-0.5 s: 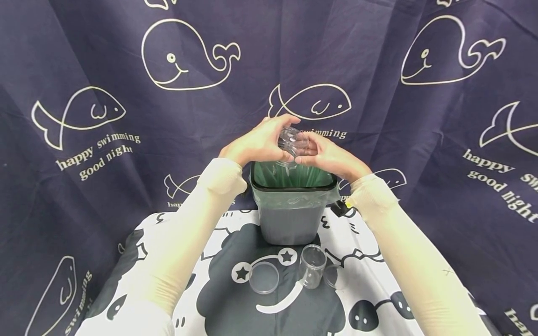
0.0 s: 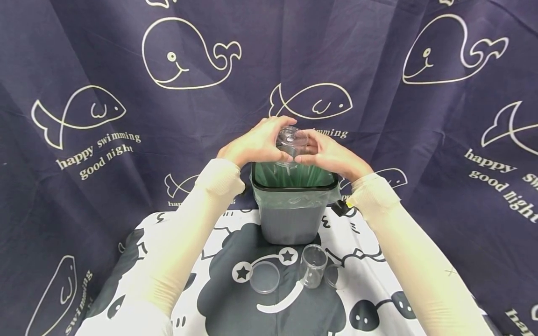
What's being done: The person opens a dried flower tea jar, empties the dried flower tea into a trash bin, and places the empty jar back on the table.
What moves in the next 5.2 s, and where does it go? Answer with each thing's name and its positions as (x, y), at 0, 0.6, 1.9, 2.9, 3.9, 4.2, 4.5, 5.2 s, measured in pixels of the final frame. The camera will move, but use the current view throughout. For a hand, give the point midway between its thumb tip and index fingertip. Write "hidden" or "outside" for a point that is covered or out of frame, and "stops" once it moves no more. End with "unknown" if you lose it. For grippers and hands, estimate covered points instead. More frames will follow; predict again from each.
wide clear plastic jar: (288, 145) (287, 144) (284, 146) (265, 138) (231, 198) (227, 221) (232, 239) (233, 258)
left hand: (298, 140) (294, 144) (288, 151) (270, 137) (237, 198) (234, 221) (236, 239) (239, 262)
right hand: (300, 147) (299, 144) (293, 140) (302, 151) (274, 220) (266, 243) (264, 255) (262, 273)

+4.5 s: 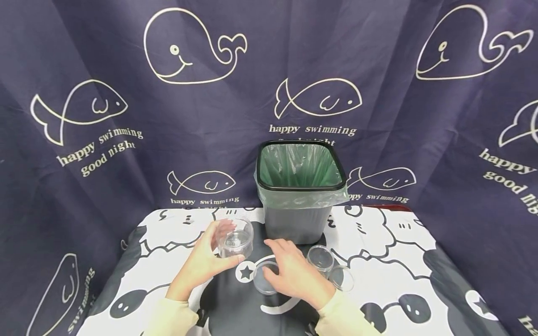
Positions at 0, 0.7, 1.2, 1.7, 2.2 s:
wide clear plastic jar: (235, 240) (236, 259) (239, 267) (241, 271) (243, 272)
left hand: (240, 240) (243, 263) (245, 270) (247, 276) (248, 277)
right hand: (269, 256) (266, 275) (270, 276) (276, 276) (276, 275)

